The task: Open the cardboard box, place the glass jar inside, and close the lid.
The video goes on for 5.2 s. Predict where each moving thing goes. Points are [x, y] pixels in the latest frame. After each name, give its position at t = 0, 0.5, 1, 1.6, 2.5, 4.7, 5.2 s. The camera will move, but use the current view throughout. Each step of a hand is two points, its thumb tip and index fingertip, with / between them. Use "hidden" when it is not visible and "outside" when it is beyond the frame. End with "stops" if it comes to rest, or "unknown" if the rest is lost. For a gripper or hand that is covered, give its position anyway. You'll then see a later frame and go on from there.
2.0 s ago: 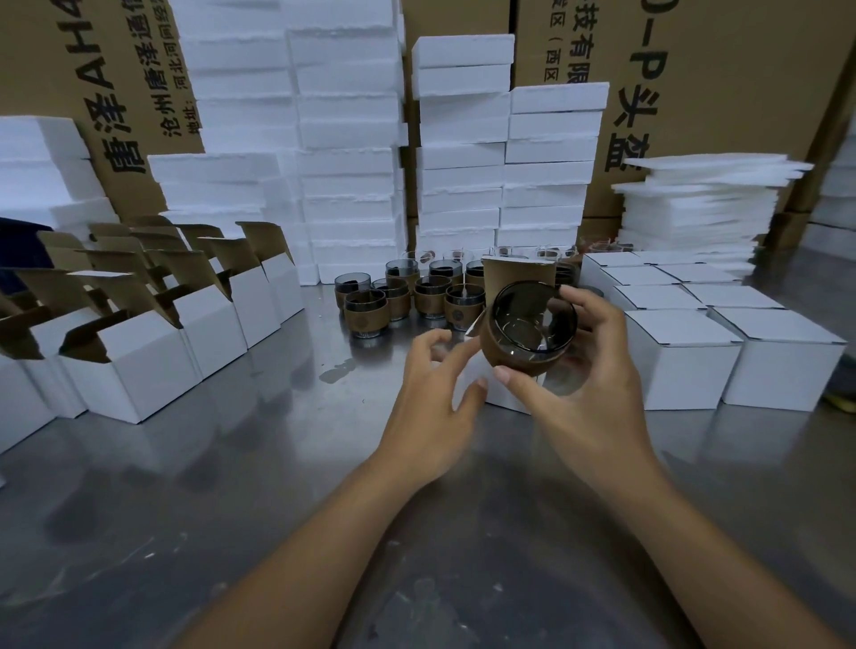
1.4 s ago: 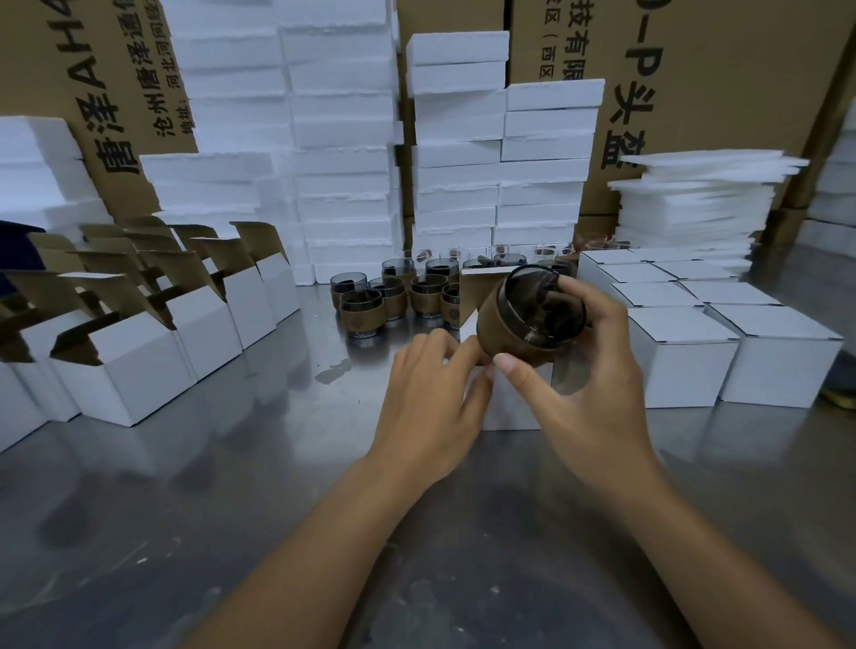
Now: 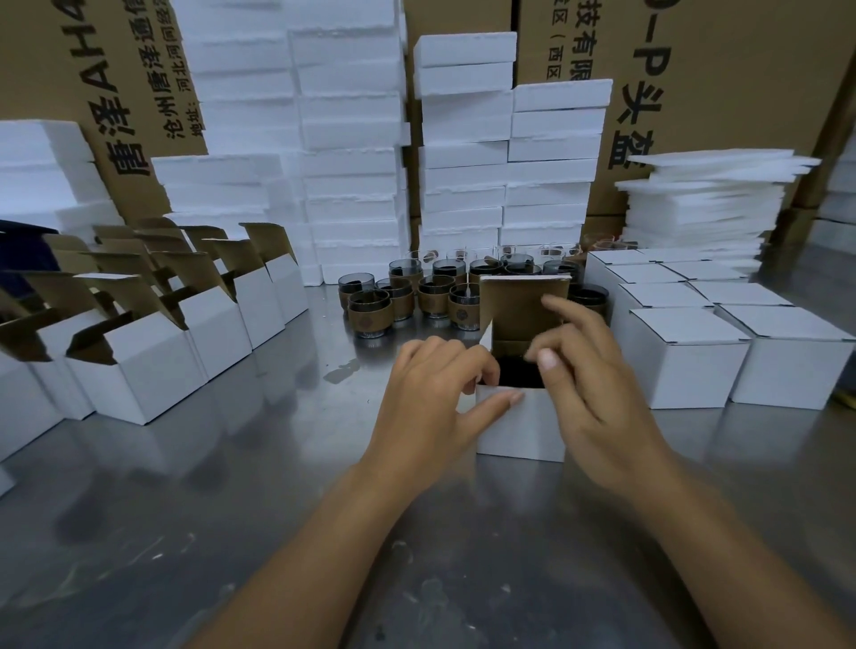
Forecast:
white cardboard box: [520, 408] [518, 405] [517, 408] [517, 411] [512, 408] hidden [678, 228]
left hand: [518, 385]/[494, 382] [491, 349]/[472, 322] [490, 359]/[488, 336] [494, 366]/[482, 351] [487, 385]/[487, 342] unknown
right hand: [542, 349]/[523, 359] [543, 344]/[545, 323] [537, 348]/[537, 337] [508, 364]/[516, 338] [529, 359]/[508, 356] unknown

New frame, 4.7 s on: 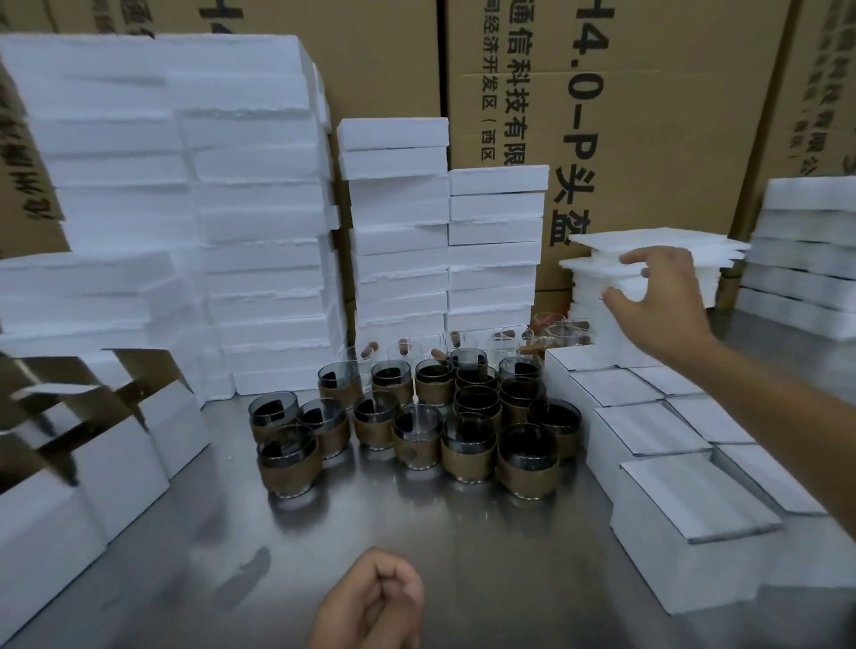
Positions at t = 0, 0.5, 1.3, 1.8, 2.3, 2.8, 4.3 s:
white cardboard box: [33, 535] [33, 535] [33, 535] outside [67, 548] [436, 555] [438, 575]
glass jar with brown sleeve: [528, 462] [528, 462] [528, 462] [528, 462] [528, 462] [528, 462] [535, 540]

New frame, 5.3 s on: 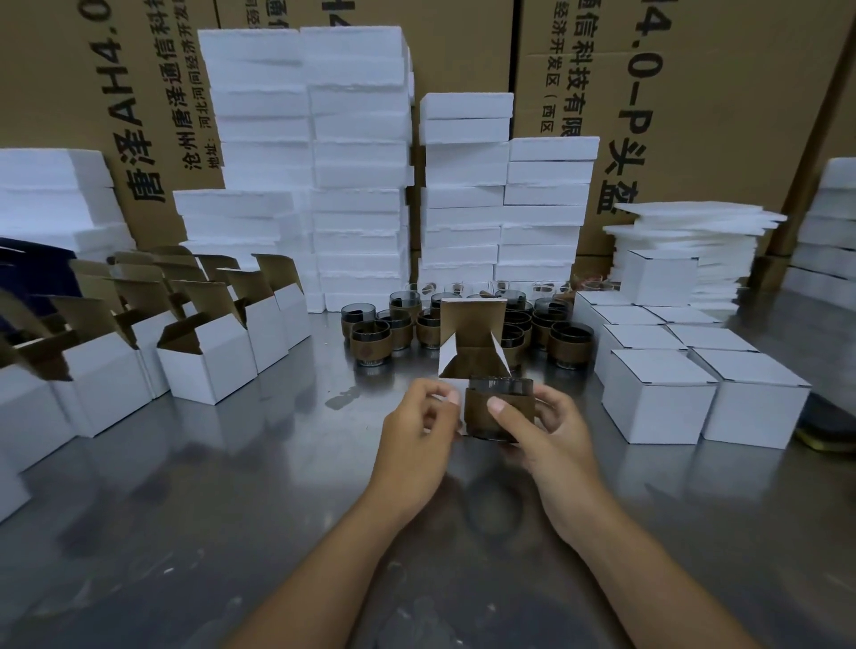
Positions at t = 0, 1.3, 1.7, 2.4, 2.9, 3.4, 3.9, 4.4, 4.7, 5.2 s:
white cardboard box: [472, 375] [472, 375] [472, 375] [472, 375] [472, 375] [472, 375] [472, 375] [467, 391] [465, 388] [483, 400]
glass jar with brown sleeve: [499, 408] [504, 393] [515, 409] [513, 409] [512, 409] [517, 408] [520, 408] [521, 401] [510, 398] [503, 387]
left hand: [455, 392]/[461, 395] [455, 385]/[489, 392] [464, 390]/[493, 399] [493, 423]/[487, 392] [489, 411]/[491, 387] [465, 389]/[495, 378] [471, 389]/[498, 380] [450, 397]/[460, 364] [460, 401]/[459, 357] [475, 402]/[472, 382]
right hand: [485, 404]/[516, 383] [509, 395]/[504, 375] [463, 430]/[525, 371] [474, 434]/[521, 376] [464, 431]/[516, 374] [504, 392]/[503, 386] [513, 383]/[499, 392] [477, 420]/[530, 366] [468, 425]/[515, 362] [470, 409]/[512, 345]

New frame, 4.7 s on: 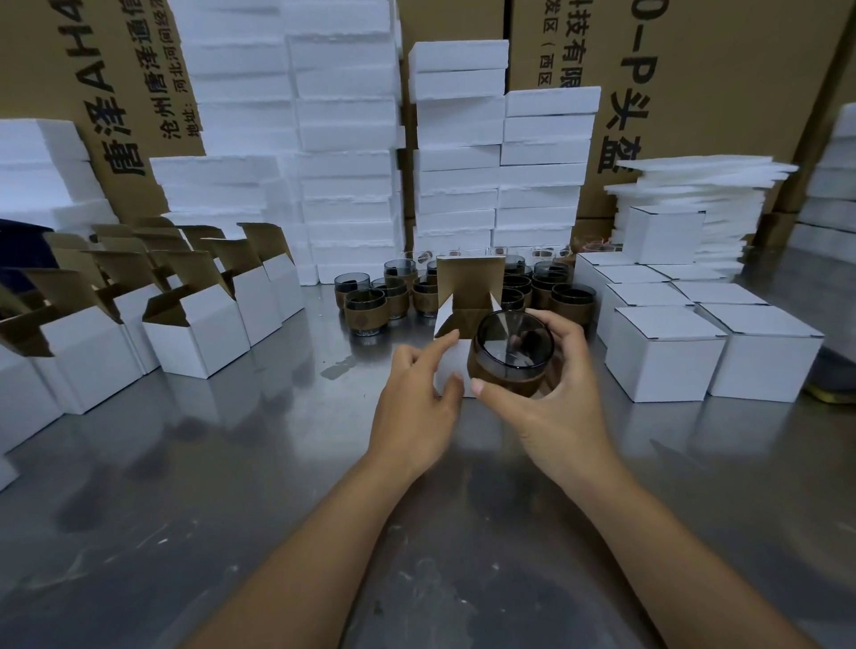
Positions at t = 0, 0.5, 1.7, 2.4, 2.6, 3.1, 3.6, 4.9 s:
white cardboard box: [464, 351] [483, 362] [503, 401] [501, 404] [499, 407] [500, 410] [498, 405] [480, 389]
glass jar with brown sleeve: [511, 355] [504, 342] [500, 374] [500, 374] [500, 374] hidden hidden hidden
left hand: [459, 363]/[457, 318] [475, 363]/[472, 343] [502, 386]/[480, 387] [471, 353]/[451, 313] [469, 363]/[468, 314] [464, 344]/[486, 342] [466, 368]/[483, 349] [444, 356]/[441, 340]
right hand: [468, 386]/[516, 318] [469, 366]/[513, 300] [495, 367]/[497, 400] [518, 361]/[538, 318] [516, 365]/[526, 321] [520, 338]/[511, 337] [499, 363]/[498, 358] [448, 409]/[486, 342]

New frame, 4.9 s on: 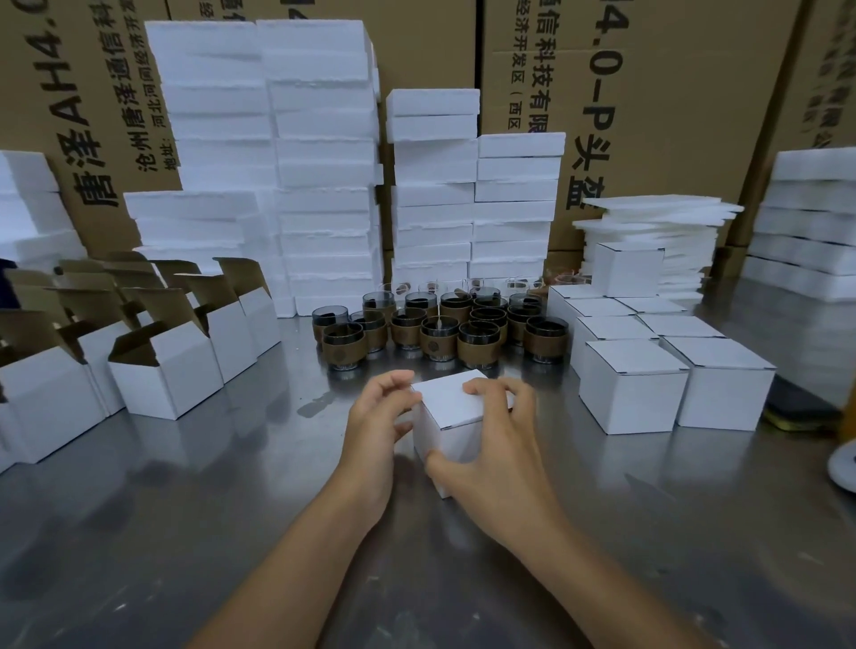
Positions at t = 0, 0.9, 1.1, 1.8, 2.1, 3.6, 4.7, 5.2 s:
white cardboard box: [457, 428] [565, 266] [567, 267] [581, 272] stops
white cardboard box: [166, 369] [166, 369] [166, 369] [166, 369] [166, 369] [184, 375] [470, 385] [469, 387]
left hand: [422, 394]/[419, 378] [429, 413]/[432, 402] [442, 407]/[437, 399] [436, 396]/[439, 392] [433, 396]/[440, 388] [180, 374]/[172, 364] [471, 378]/[464, 355] [366, 321]/[361, 311]
right hand: [427, 449]/[463, 380] [546, 269]/[575, 234] [545, 271]/[576, 239] [530, 257]/[547, 228] [447, 338]/[448, 319] [484, 418]/[479, 421] [461, 404]/[481, 343] [453, 421]/[503, 344]

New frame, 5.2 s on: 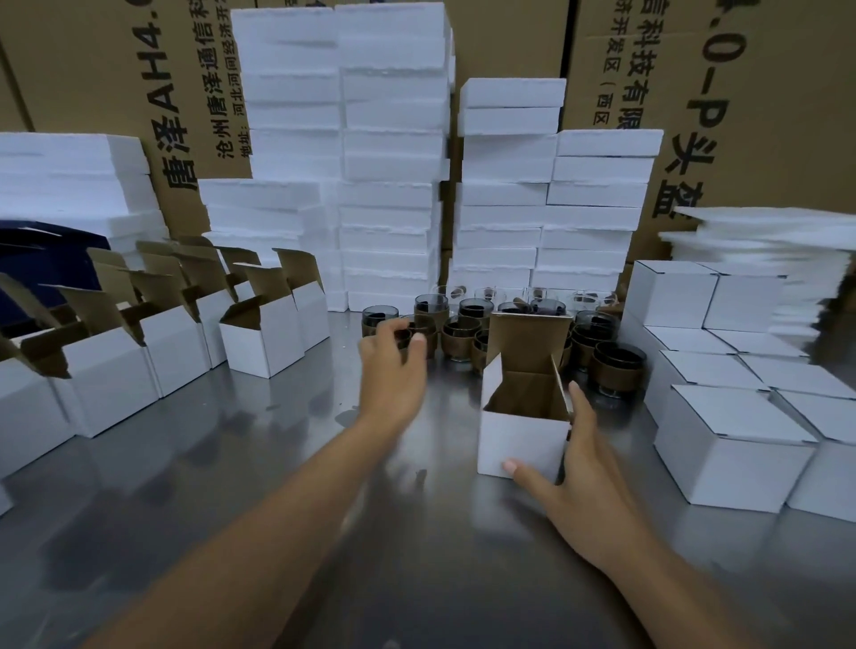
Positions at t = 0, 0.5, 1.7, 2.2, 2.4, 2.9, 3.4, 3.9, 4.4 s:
white cardboard box: [524, 423] [527, 417] [522, 398] stops
glass jar with brown sleeve: [405, 348] [388, 356] [491, 443] [524, 433] [521, 429] [551, 414] [538, 417] [537, 431] [530, 432]
left hand: [415, 331]/[411, 319] [405, 365]/[389, 351] [521, 459]/[500, 413] [507, 422]/[520, 402] [506, 424]/[516, 398] [496, 419]/[522, 393] [495, 419]/[523, 400] [492, 419]/[525, 409] [497, 449]/[516, 398]
right hand: [502, 458]/[569, 375] [502, 457]/[571, 372] [479, 494]/[518, 408] [490, 453]/[543, 400] [493, 449]/[534, 398] [576, 392]/[535, 410] [541, 417]/[539, 396] [491, 460]/[548, 395] [491, 466]/[551, 403]

